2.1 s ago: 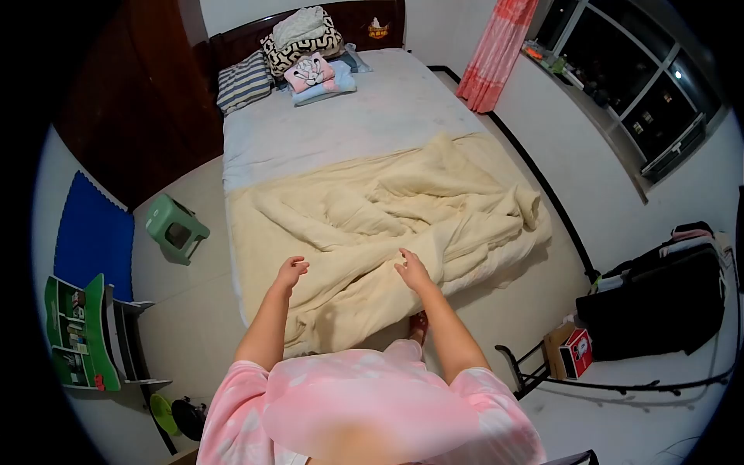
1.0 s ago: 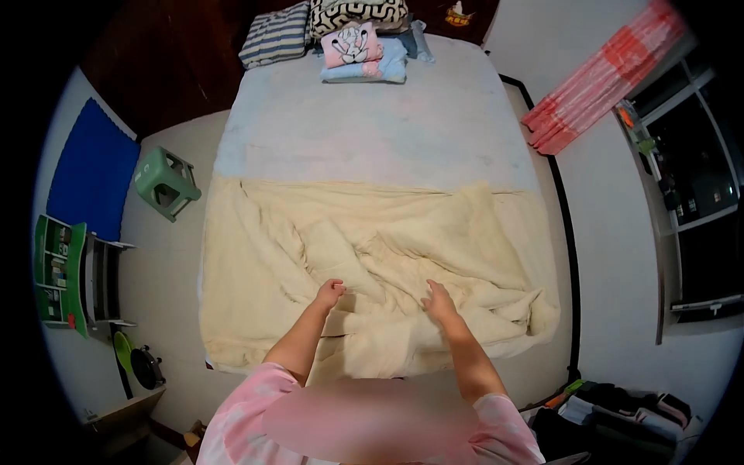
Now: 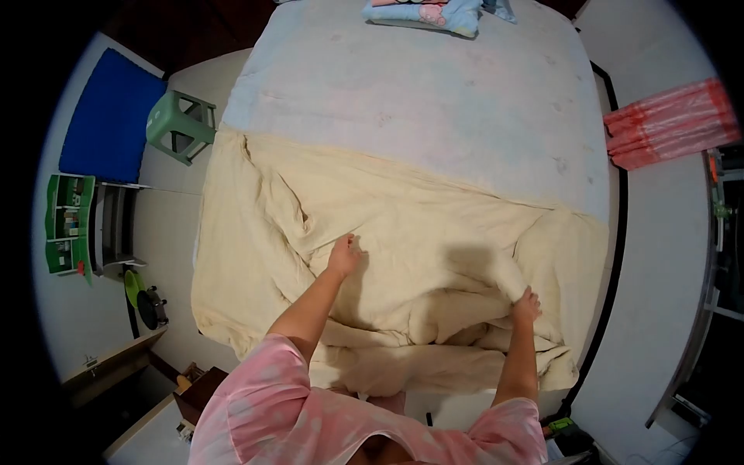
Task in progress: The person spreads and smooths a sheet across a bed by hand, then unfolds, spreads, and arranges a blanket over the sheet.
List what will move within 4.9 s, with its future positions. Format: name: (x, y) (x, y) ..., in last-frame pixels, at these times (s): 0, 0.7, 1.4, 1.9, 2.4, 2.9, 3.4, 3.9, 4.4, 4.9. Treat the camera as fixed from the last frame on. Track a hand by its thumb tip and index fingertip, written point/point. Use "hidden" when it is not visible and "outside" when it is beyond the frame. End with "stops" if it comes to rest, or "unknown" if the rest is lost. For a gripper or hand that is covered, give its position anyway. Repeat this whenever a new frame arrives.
cream yellow blanket: (393, 258) (385, 259) (394, 258) (403, 265) (436, 262) stops
left hand: (358, 252)/(352, 235) (321, 236)/(319, 212) (383, 199)/(380, 166) (392, 283)/(397, 250) (398, 302)/(397, 282) (408, 386)/(412, 367) (444, 428)/(448, 408) (532, 410)/(532, 393) (522, 386)/(517, 371) (537, 372)/(534, 358)
right hand: (521, 302)/(528, 287) (458, 235)/(467, 220) (509, 220)/(525, 206) (459, 268)/(476, 243) (452, 317)/(463, 295) (508, 416)/(521, 402) (516, 451)/(530, 440) (568, 420)/(580, 409) (585, 392)/(592, 380) (576, 376)/(581, 366)

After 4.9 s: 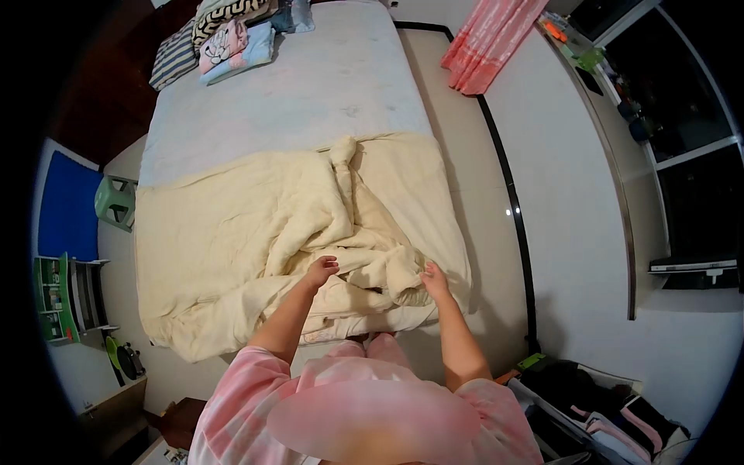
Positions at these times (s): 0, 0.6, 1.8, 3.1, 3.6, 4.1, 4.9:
cream yellow blanket: (302, 235) (302, 235) (319, 228) (336, 210) (333, 211) (325, 207) (361, 212)
left hand: (338, 269)/(336, 259) (347, 266)/(344, 257) (377, 225)/(373, 213) (384, 194)/(374, 172) (378, 195)/(363, 174) (370, 195)/(357, 171) (365, 221)/(356, 196)
right hand: (420, 273)/(427, 263) (393, 249)/(400, 242) (485, 233)/(483, 233) (465, 143)/(466, 139) (418, 144)/(416, 139) (397, 140)/(397, 130) (473, 245)/(480, 244)

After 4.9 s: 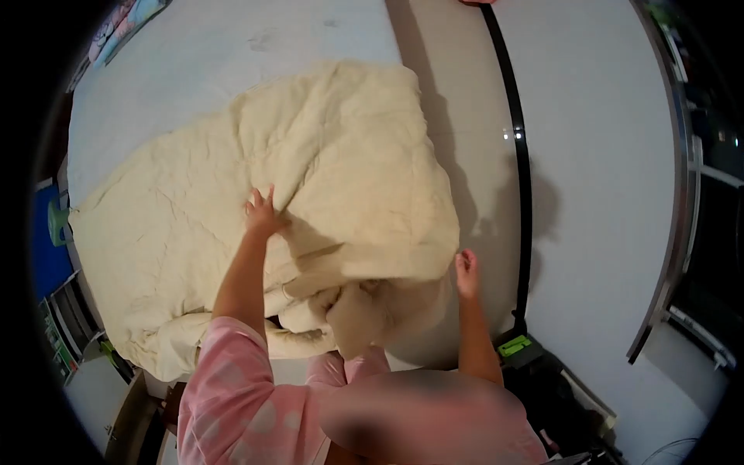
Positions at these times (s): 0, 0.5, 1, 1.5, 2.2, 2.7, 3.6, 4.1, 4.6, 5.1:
cream yellow blanket: (279, 209) (285, 290) (266, 353) (303, 330) (238, 207) (238, 207) (165, 321) (164, 334) (162, 350) (161, 362)
left hand: (286, 224)/(268, 184) (367, 359)/(361, 336) (411, 411)/(406, 380) (481, 406)/(477, 381) (301, 395)/(297, 383) (203, 420)/(199, 410) (200, 387)/(203, 383) (184, 371)/(189, 365) (179, 390)/(183, 385) (181, 403)/(186, 397)
right hand: (456, 257)/(467, 249) (413, 298)/(439, 294) (431, 359)/(447, 336) (507, 364)/(511, 351) (429, 343)/(434, 326) (291, 398)/(284, 385) (218, 358)/(206, 349) (227, 398)/(216, 389) (227, 404)/(216, 398) (226, 415)/(219, 414)

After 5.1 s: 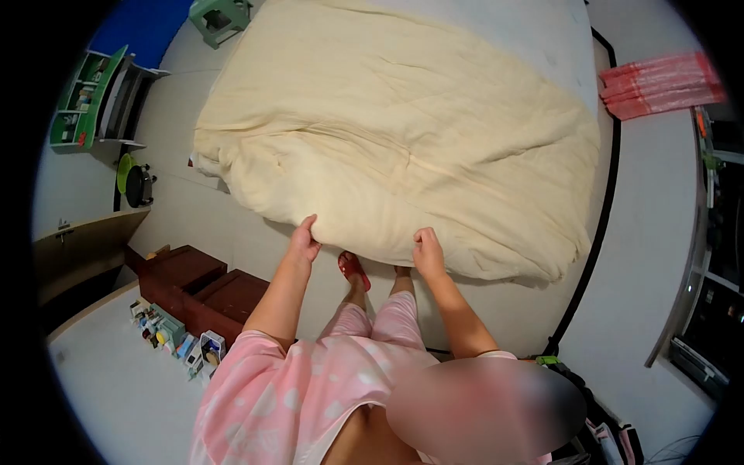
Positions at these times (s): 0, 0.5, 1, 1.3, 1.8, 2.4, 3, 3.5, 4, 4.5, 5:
cream yellow blanket: (401, 142) (359, 148) (325, 146) (342, 147) (381, 121) (381, 121) (381, 121) (299, 100) (286, 96) (277, 92) (286, 88)
left hand: (314, 215)/(322, 215) (312, 237)/(316, 233) (258, 220)/(267, 219) (236, 268)/(225, 261) (231, 240)/(226, 229) (203, 189)/(201, 182) (195, 169)/(197, 163) (210, 170)/(210, 164) (213, 168)/(215, 156) (201, 157)/(204, 155) (200, 158)/(200, 161)
right hand: (418, 247)/(417, 239) (330, 245)/(328, 221) (349, 248)/(341, 236) (326, 266)/(320, 259) (319, 250)/(313, 240) (296, 167)/(295, 162) (231, 158)/(236, 154) (219, 205)/(220, 201) (204, 183)/(204, 181) (204, 187)/(207, 180) (186, 175)/(204, 161)

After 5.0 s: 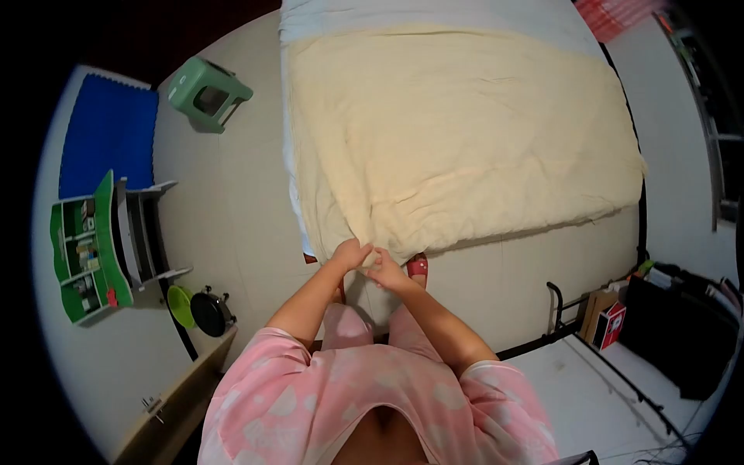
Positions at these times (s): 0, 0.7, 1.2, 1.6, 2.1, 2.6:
cream yellow blanket: (453, 134) (439, 158) (429, 171) (450, 136) stops
left hand: (370, 246)/(360, 250) (368, 239)/(366, 249) (311, 239)/(311, 243) (295, 258)/(295, 256) (269, 226)/(269, 219) (245, 171)/(249, 169)
right hand: (367, 273)/(375, 247) (398, 273)/(401, 268) (350, 309)/(348, 299) (332, 306)/(329, 299) (327, 265)/(326, 258) (291, 212)/(294, 206)

